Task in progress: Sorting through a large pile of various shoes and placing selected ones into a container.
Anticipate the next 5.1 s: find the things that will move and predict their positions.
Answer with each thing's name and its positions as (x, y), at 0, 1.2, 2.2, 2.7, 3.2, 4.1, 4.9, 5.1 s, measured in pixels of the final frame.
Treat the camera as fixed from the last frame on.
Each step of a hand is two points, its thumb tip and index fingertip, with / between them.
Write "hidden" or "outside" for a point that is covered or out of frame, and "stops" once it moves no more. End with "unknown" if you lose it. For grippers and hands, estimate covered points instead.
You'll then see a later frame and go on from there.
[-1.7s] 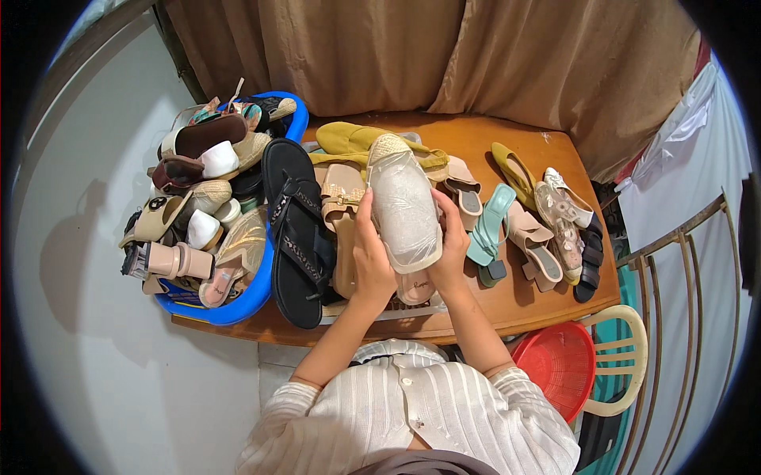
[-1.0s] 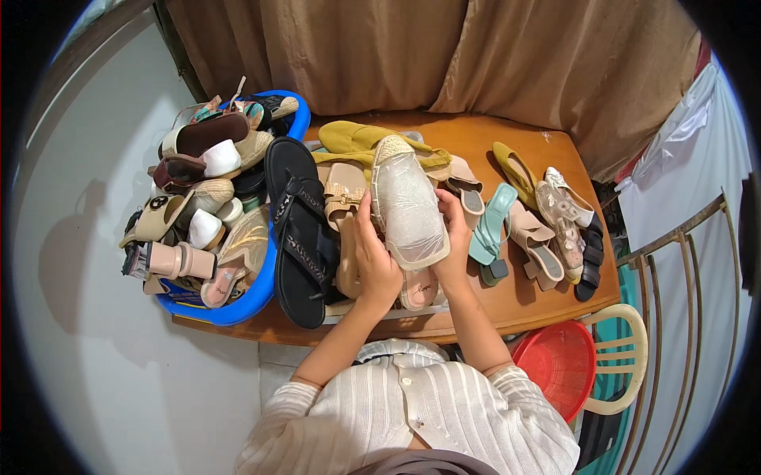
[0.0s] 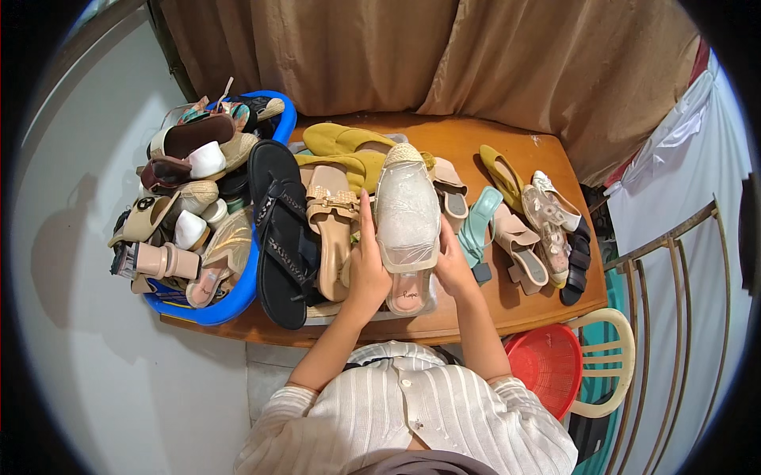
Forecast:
white mesh espadrille mule: (408, 223) (464, 223) (504, 206) (502, 207) (496, 208) (492, 205) (511, 189) (506, 183)
white mesh espadrille mule: hidden (384, 249) (423, 250) (427, 253) (423, 253) (434, 248) (465, 243) (465, 239)
left hand: (402, 241)/(360, 193) (370, 255)/(368, 247) (384, 257)/(375, 250) (388, 262)/(381, 255) (384, 264)/(377, 256) (413, 262)/(404, 255) (476, 288)/(452, 238) (480, 284)/(448, 239)
right hand: (416, 246)/(428, 208) (474, 239)/(479, 207) (526, 224)/(500, 202) (521, 221)/(497, 204) (517, 223)/(493, 207) (509, 233)/(482, 209) (544, 214)/(506, 191) (538, 210)/(495, 190)

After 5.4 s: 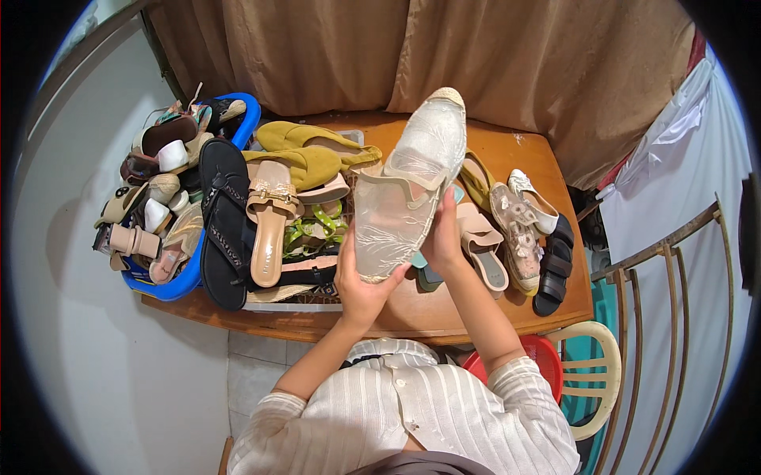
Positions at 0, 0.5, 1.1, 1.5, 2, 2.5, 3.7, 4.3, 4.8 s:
white mesh espadrille mule: (426, 152) (451, 165) (469, 229) (481, 224) (483, 237) stops
white mesh espadrille mule: (395, 220) (433, 231) (466, 219) (476, 212) (477, 221) stops
tan buckle sandal: (271, 217) (271, 217) (271, 217) (271, 217) (271, 217) (268, 208) (244, 207) (249, 212) (272, 224)
beige block-heel mule: (325, 190) (325, 190) (325, 190) (325, 190) (325, 190) (325, 190) (309, 209) (398, 208) (421, 186)
left hand: (405, 270)/(358, 225) (416, 270)/(390, 221) (415, 269)/(412, 252) (414, 268)/(413, 261) (313, 250)/(303, 239) (279, 255)/(267, 229) (267, 261)/(259, 235) (271, 265)/(263, 240) (298, 271)/(289, 248)
right hand: (451, 190)/(414, 179) (446, 222)/(448, 206) (481, 231)/(489, 222) (466, 237)/(470, 233) (418, 256)/(419, 250) (363, 265)/(362, 257) (336, 203)/(340, 196) (439, 236)/(437, 234) (451, 228)/(441, 227)

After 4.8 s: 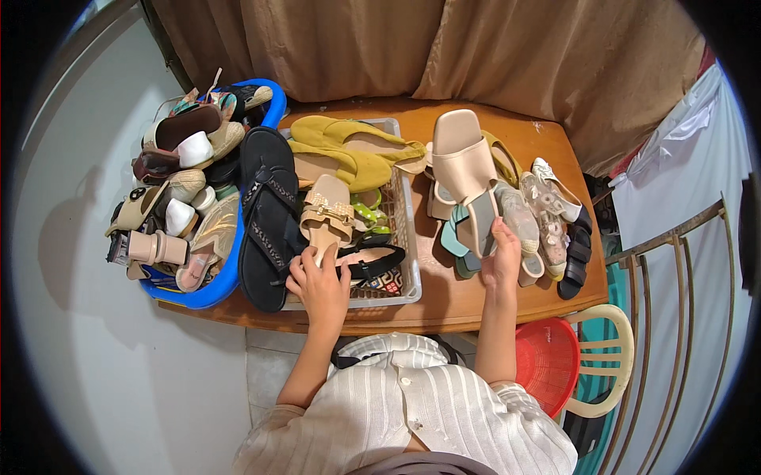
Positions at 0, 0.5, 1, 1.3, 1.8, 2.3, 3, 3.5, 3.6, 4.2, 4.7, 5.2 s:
tan buckle sandal: (327, 222) (324, 241) stops
beige block-heel mule: (468, 178) (382, 230) (404, 222) (386, 225) (380, 198) (386, 215) (390, 229) (390, 229) (390, 231) (389, 237) stops
left hand: (344, 267)/(334, 244) (391, 247)/(387, 236) (403, 240)/(392, 224) (388, 242)/(361, 220) (381, 219)/(338, 179) (385, 224)/(352, 184) (374, 220)/(350, 196) (384, 224)/(355, 199) (381, 225)/(355, 202) (376, 230)/(357, 217) stops
right hand: (497, 219)/(486, 218) (418, 267)/(415, 259) (417, 241)/(426, 218) (403, 247)/(414, 211) (406, 205)/(409, 167) (402, 219)/(411, 183) (401, 214)/(409, 189) (395, 214)/(412, 202) (395, 216)/(412, 206) stops

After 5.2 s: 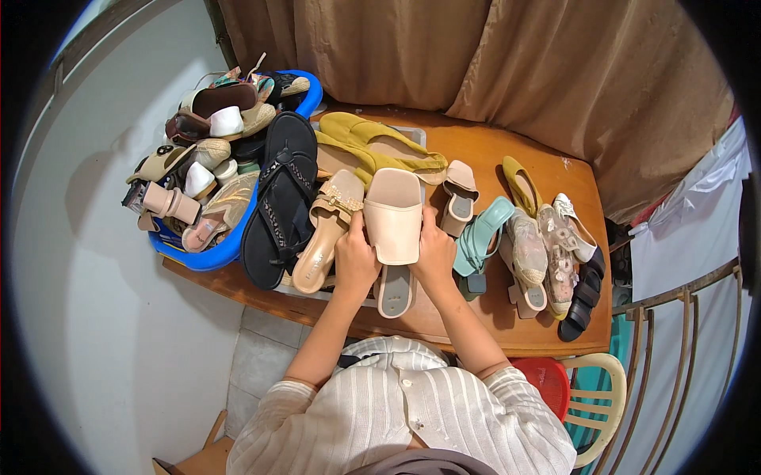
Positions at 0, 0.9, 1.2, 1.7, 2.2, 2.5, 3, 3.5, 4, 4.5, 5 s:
tan buckle sandal: (327, 230) (313, 200) (313, 198) (376, 222) stops
beige block-heel mule: (394, 240) (417, 240) (420, 241) (419, 243) (417, 244) (414, 243) stops
mustard yellow slingback flat: (386, 142) (386, 142) (386, 142) (386, 142) (398, 146) (396, 150) (397, 121) (356, 93) (414, 139) (416, 131) (416, 131)
mustard yellow flat shoe: (345, 160) (345, 160) (345, 160) (382, 189) (398, 186) stops
left hand: (385, 233)/(367, 212) (313, 248)/(307, 214) (314, 242)/(307, 210) (380, 209)/(389, 183) (388, 194)/(392, 160) (392, 175)/(408, 143) (373, 145)/(368, 114) (341, 120)/(316, 99) (393, 173)/(408, 163) (391, 201)/(391, 197) (391, 187)/(405, 178)
right hand: (404, 226)/(419, 211) (431, 248)/(431, 236) (433, 250)/(432, 241) (431, 254)/(430, 243) (429, 255)/(428, 244) (426, 254)/(427, 242) stops

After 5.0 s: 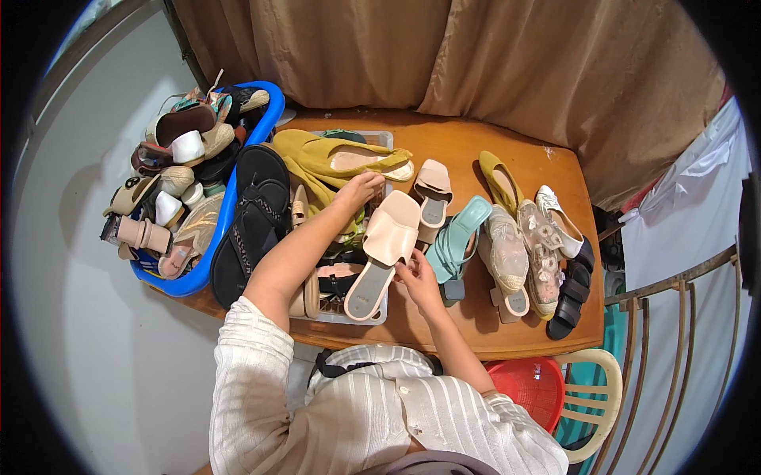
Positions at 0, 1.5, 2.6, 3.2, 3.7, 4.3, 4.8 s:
beige block-heel mule: (384, 252) (389, 251) (387, 256) (384, 249) (375, 246) (373, 247) (373, 221)
beige block-heel mule: hidden hidden hidden (341, 183) (322, 157) (292, 168) (341, 218)
left hand: (364, 193)/(377, 183) (351, 184)/(361, 180) (361, 203)/(374, 194) (337, 201)/(349, 169) (322, 175)/(327, 137) (279, 186)/(242, 144) (363, 285)/(317, 293)
right hand: (396, 263)/(401, 250) (399, 263)/(404, 252) (399, 264)/(404, 254) (399, 264)/(405, 253) (391, 261)/(400, 248) (387, 258)/(397, 249) (374, 245)/(384, 211)

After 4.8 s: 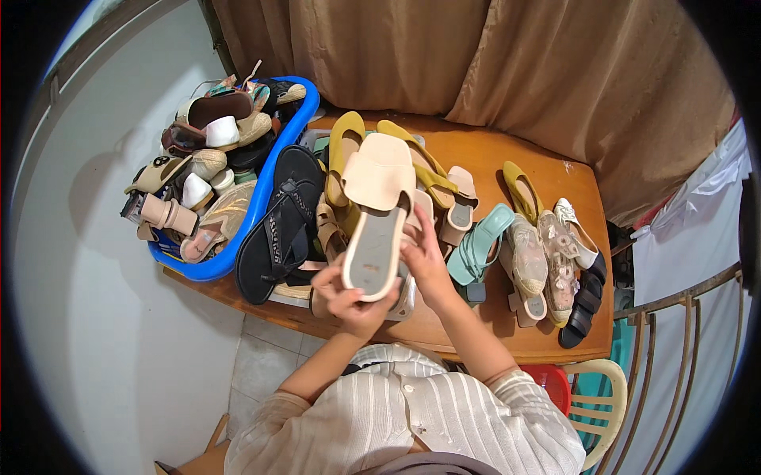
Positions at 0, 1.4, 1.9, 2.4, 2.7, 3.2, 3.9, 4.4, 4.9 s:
beige block-heel mule: (419, 214) (419, 214) (419, 214) (419, 214) (419, 214) (419, 214) (403, 247) (398, 247) (401, 209)
beige block-heel mule: (377, 211) (389, 254) (388, 255) (392, 253) (390, 254) (380, 241) (460, 232) (451, 244) (431, 279)
left hand: (395, 278)/(353, 282) (383, 256)/(341, 224) (383, 254)/(351, 228) (395, 254)/(363, 232) (385, 251)/(364, 228) (369, 231)/(348, 202) (386, 253)/(409, 207) (388, 243)/(406, 206) (386, 212)/(388, 201)
right hand: (407, 240)/(415, 209) (397, 243)/(422, 204) (401, 241)/(418, 206) (407, 236)/(421, 210) (408, 238)/(418, 213) (397, 248)/(408, 217) (470, 242)/(455, 239) (463, 254)/(450, 251) (449, 284)/(436, 284)

